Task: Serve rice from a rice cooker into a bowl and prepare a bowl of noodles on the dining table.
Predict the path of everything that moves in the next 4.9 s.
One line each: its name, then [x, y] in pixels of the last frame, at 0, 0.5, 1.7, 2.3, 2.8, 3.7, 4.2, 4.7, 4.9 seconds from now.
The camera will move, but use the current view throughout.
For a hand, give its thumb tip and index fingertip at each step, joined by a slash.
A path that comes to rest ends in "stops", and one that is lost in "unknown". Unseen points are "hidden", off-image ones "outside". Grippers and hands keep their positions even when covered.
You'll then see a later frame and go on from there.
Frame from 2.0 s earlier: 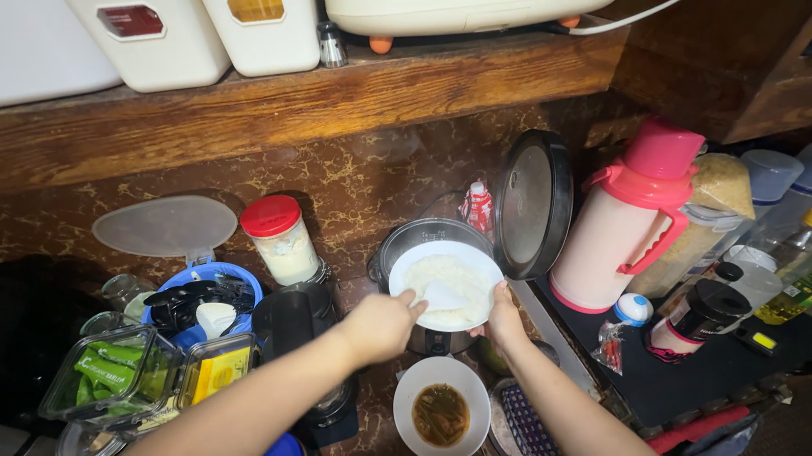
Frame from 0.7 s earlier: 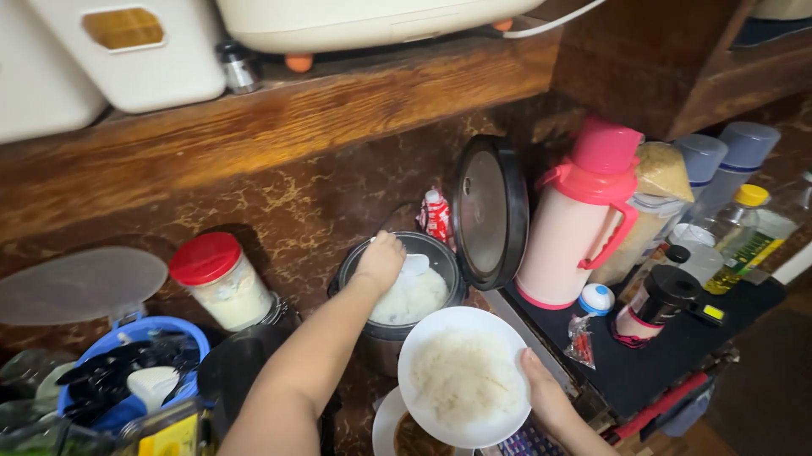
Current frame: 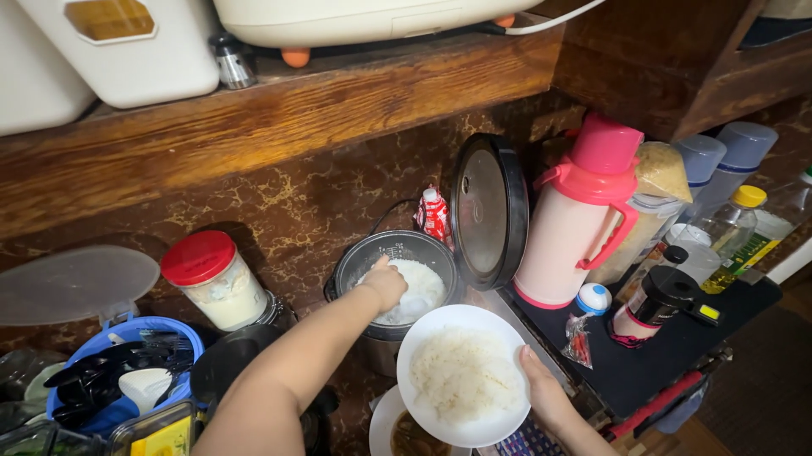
white bowl of rice: [464, 375] [466, 374] [424, 316] [406, 295] [405, 289] [457, 372] [461, 385] stops
white rice paddle: [397, 301] [402, 310] [367, 244] [384, 285] [392, 297] [386, 252] [399, 270] [390, 308] [392, 311]
left hand: [392, 299]/[394, 297] [388, 304]/[396, 305] [335, 244]/[341, 244] [365, 316]/[368, 302] [365, 356]/[377, 307] [370, 248]/[371, 246] [387, 262]/[387, 261] [379, 293]/[385, 291] [378, 300]/[384, 299]
right hand: [527, 346]/[503, 347] [526, 345]/[504, 346] [482, 302]/[460, 307] [464, 284]/[440, 290] [461, 280]/[437, 285] [518, 350]/[494, 347] [524, 365]/[500, 363] stops

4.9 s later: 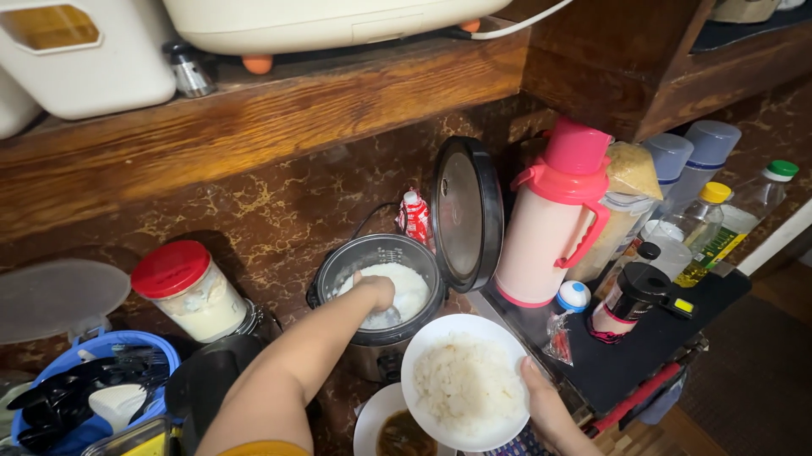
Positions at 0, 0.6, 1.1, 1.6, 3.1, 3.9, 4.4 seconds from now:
white bowl of rice: [467, 383] [465, 373] [415, 314] [397, 296] [454, 345] [460, 351] [459, 354]
white rice paddle: [391, 313] [385, 277] [363, 237] [369, 271] [354, 268] [350, 295] [354, 318]
left hand: [377, 302]/[383, 301] [374, 284]/[378, 285] [334, 241]/[341, 243] [345, 295]/[352, 271] [340, 264]/[336, 258] [341, 282]/[340, 281] [359, 304]/[356, 307]
right hand: [526, 358]/[504, 356] [524, 345]/[499, 345] [474, 296]/[449, 303] [447, 282]/[418, 293] [515, 329]/[488, 333] [522, 337]/[498, 336] [520, 339]/[497, 336]

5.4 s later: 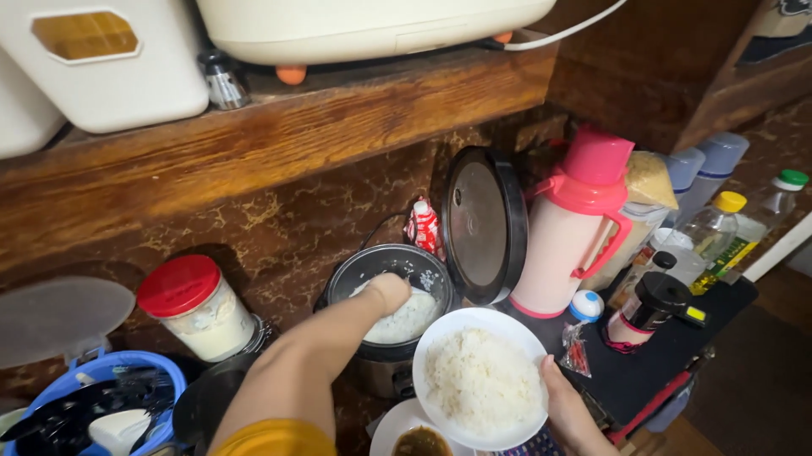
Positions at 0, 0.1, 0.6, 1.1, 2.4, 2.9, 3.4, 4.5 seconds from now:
white bowl of rice: [482, 379] [485, 378] [480, 369] [483, 373] [482, 374] [485, 378] [468, 361] [412, 312]
white rice paddle: [412, 298] [417, 295] [427, 277] [422, 296] [398, 320] [400, 309] [387, 276] [385, 291]
left hand: [399, 291]/[398, 286] [395, 297]/[397, 299] [405, 277]/[402, 278] [407, 302]/[415, 299] [392, 316]/[398, 313] [393, 308]/[401, 304] [369, 274]/[375, 270] [360, 331]/[378, 297]
right hand: [547, 360]/[518, 360] [549, 359]/[521, 359] [544, 344]/[517, 346] [545, 347]/[517, 349] [545, 347]/[518, 349] [547, 352]/[520, 355] [529, 336]/[500, 342] [470, 293]/[442, 303]

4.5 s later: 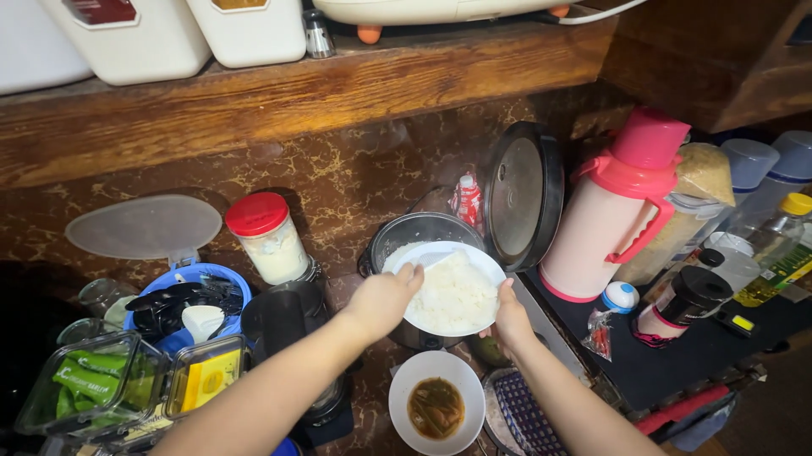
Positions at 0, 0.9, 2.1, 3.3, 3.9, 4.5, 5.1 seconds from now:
white bowl of rice: [449, 289] [456, 305] [535, 365] [492, 332] [451, 290] [442, 281] [436, 280]
white rice paddle: [425, 262] [425, 226] [446, 286] [411, 241] [409, 251] [422, 255] [383, 245]
left hand: [397, 296]/[418, 267] [400, 261]/[408, 242] [428, 275]/[431, 277] [388, 241]/[396, 239] [376, 269]/[392, 255] [386, 292]/[413, 263] [382, 283]/[376, 273]
right hand: [509, 278]/[480, 285] [516, 290]/[488, 295] [609, 365]/[573, 364] [562, 320]/[524, 326] [512, 283]/[476, 296] [505, 273]/[469, 284] [495, 269]/[463, 282]

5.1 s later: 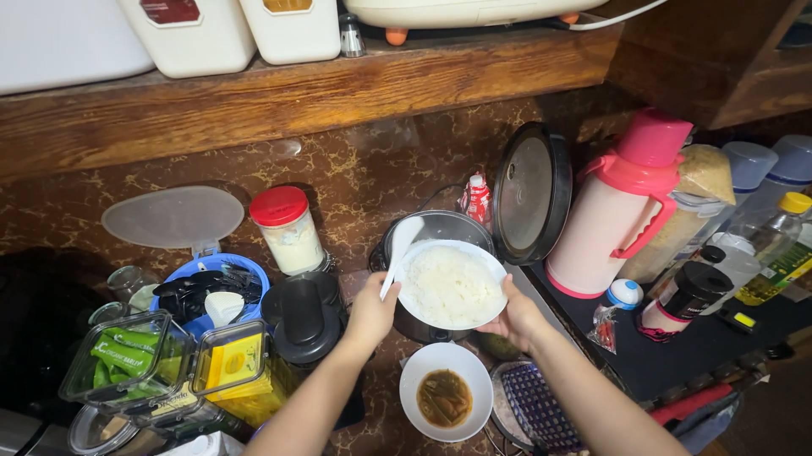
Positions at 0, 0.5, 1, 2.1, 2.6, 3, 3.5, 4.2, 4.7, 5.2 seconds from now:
white bowl of rice: [452, 284] [452, 296] [451, 306] [425, 317] [410, 342] [336, 332] [160, 372] [75, 410] [159, 358] [285, 343]
white rice paddle: [401, 248] [402, 270] [382, 283] [332, 320] [304, 349] [210, 359] outside outside outside [159, 330]
black rice cooker lid: [532, 194] [532, 194] [532, 194] [532, 194] [513, 199] [451, 260] [430, 247] stops
translucent plastic container lid: [173, 217] [173, 217] [173, 217] [173, 217] [173, 217] [173, 217] [179, 214] [191, 206] [202, 291] [202, 291]
left hand: [400, 286]/[393, 276] [402, 312]/[401, 306] [402, 324]/[397, 311] [380, 359]/[380, 329] [356, 398]/[358, 365] [278, 396]/[290, 362] outside/[94, 423] outside [62, 432]/[96, 396] [205, 390]/[226, 360]
right hand: [510, 274]/[477, 287] [502, 287]/[484, 289] [503, 304]/[487, 302] [494, 287]/[482, 293] [529, 191]/[533, 180] [417, 209]/[418, 202] [259, 211]/[260, 190] [236, 199]/[236, 157] [248, 209]/[255, 243] [358, 288]/[343, 308]

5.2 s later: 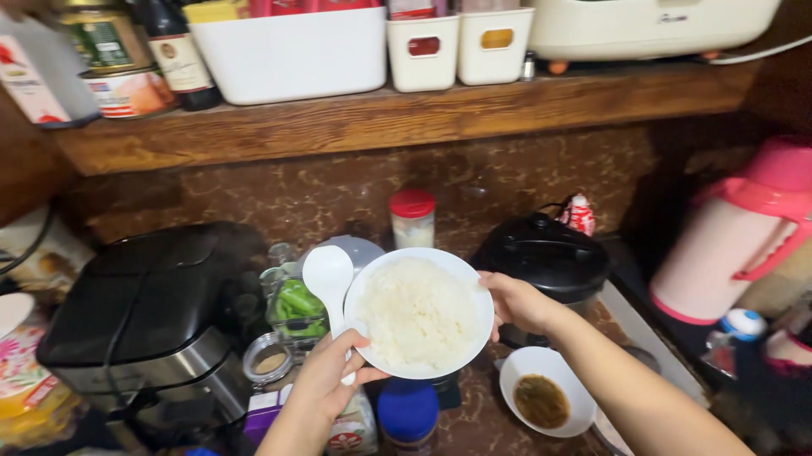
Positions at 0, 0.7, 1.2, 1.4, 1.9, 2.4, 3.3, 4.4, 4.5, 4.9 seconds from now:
white bowl of rice: [419, 313] [516, 309] [579, 278] [594, 275] [588, 283] [586, 284] [583, 289] [576, 289] [573, 286] [556, 292]
white rice paddle: [331, 288] [453, 267] [481, 218] [483, 215] [478, 213] [472, 209] [470, 213] [488, 219] [491, 216] [510, 212]
left hand: [363, 337]/[371, 321] [458, 310]/[468, 305] [468, 243]/[467, 246] [479, 239]/[479, 236] [482, 230]/[472, 229] [473, 226]/[464, 226] [474, 225]/[469, 228] [485, 239]/[480, 237] [482, 239]/[478, 237] [387, 272]/[389, 260]
right hand: [481, 276]/[463, 293] [573, 318]/[552, 303] [622, 302]/[609, 288] [631, 300]/[615, 294] [634, 308]/[618, 300] [629, 306]/[617, 298] [629, 309]/[615, 301] [622, 311]/[606, 298] [618, 313]/[603, 299] [596, 315]/[583, 301]

